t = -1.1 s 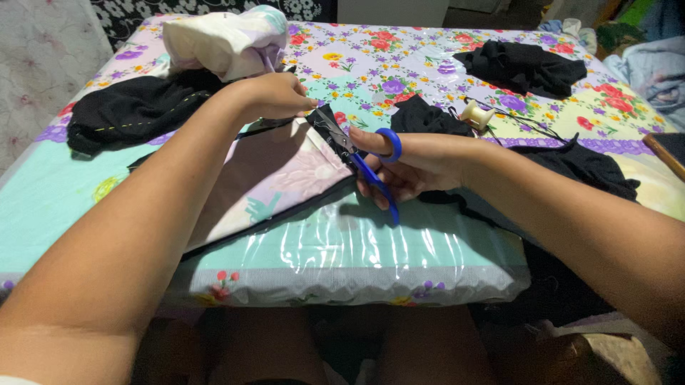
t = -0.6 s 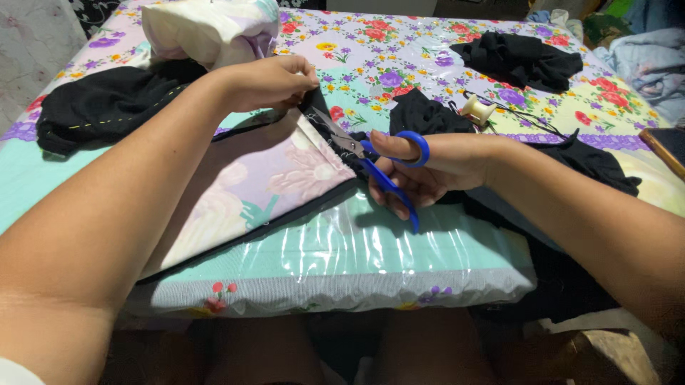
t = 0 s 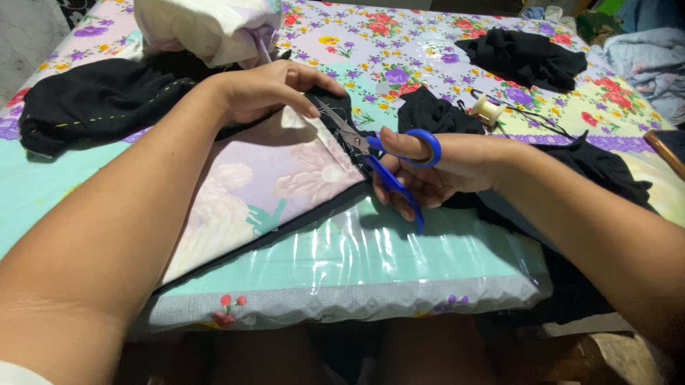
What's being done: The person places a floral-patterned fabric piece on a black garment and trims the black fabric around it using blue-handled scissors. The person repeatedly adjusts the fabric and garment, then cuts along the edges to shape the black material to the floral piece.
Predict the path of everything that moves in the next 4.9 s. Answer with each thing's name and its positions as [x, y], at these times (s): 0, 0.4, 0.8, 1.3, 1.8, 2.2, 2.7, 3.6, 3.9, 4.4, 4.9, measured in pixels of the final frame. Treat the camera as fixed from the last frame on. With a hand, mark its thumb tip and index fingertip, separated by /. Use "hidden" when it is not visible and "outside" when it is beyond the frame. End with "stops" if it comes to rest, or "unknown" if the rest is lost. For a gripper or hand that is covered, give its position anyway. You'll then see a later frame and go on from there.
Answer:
blue-handled scissors: [377, 154] [373, 152] [383, 154] [368, 144] [373, 145] [365, 137] [357, 133] [353, 126] [346, 119] [349, 121] [343, 111]
left hand: [312, 117]/[342, 97] [313, 126]/[344, 95] [311, 125]/[343, 93] [312, 121]/[344, 89] [312, 118]/[342, 86] [311, 118]/[342, 84] [309, 120]/[340, 85] [311, 117]/[339, 84] [313, 113]/[338, 83] [307, 109]/[332, 84] [309, 102]/[330, 82]
right hand: [390, 129]/[390, 206] [383, 133]/[387, 200] [391, 142]/[402, 199] [379, 126]/[382, 195] [377, 132]/[388, 187] [369, 125]/[380, 181] [367, 120]/[374, 179] [362, 119]/[369, 170] [365, 98]/[356, 168] [362, 118]/[364, 164] [359, 102]/[359, 156]

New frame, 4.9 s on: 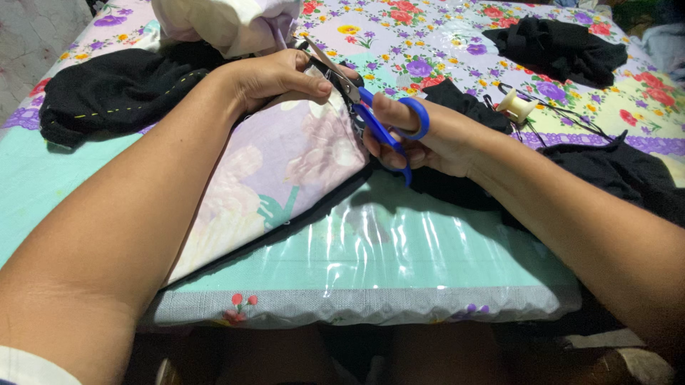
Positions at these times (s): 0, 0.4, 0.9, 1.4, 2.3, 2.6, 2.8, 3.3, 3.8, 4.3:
blue-handled scissors: [366, 105] [359, 98] [353, 99] [461, 133] [469, 158] stops
floral fabric piece with black backing: [276, 169] [276, 171] [274, 177] [236, 212] stops
left hand: [330, 94]/[352, 73] [332, 97]/[339, 82] [333, 116]/[352, 98] [335, 67]/[351, 42] [403, 212]/[382, 131] [405, 220]/[368, 131] [403, 223]/[364, 134] [401, 219]/[358, 134] stops
right hand: [383, 96]/[380, 151] [368, 85]/[373, 149] [353, 91]/[365, 142] [475, 171]/[481, 122] [445, 229]/[487, 140] [440, 235]/[489, 140] [439, 235]/[489, 140] [443, 227]/[493, 139] stops

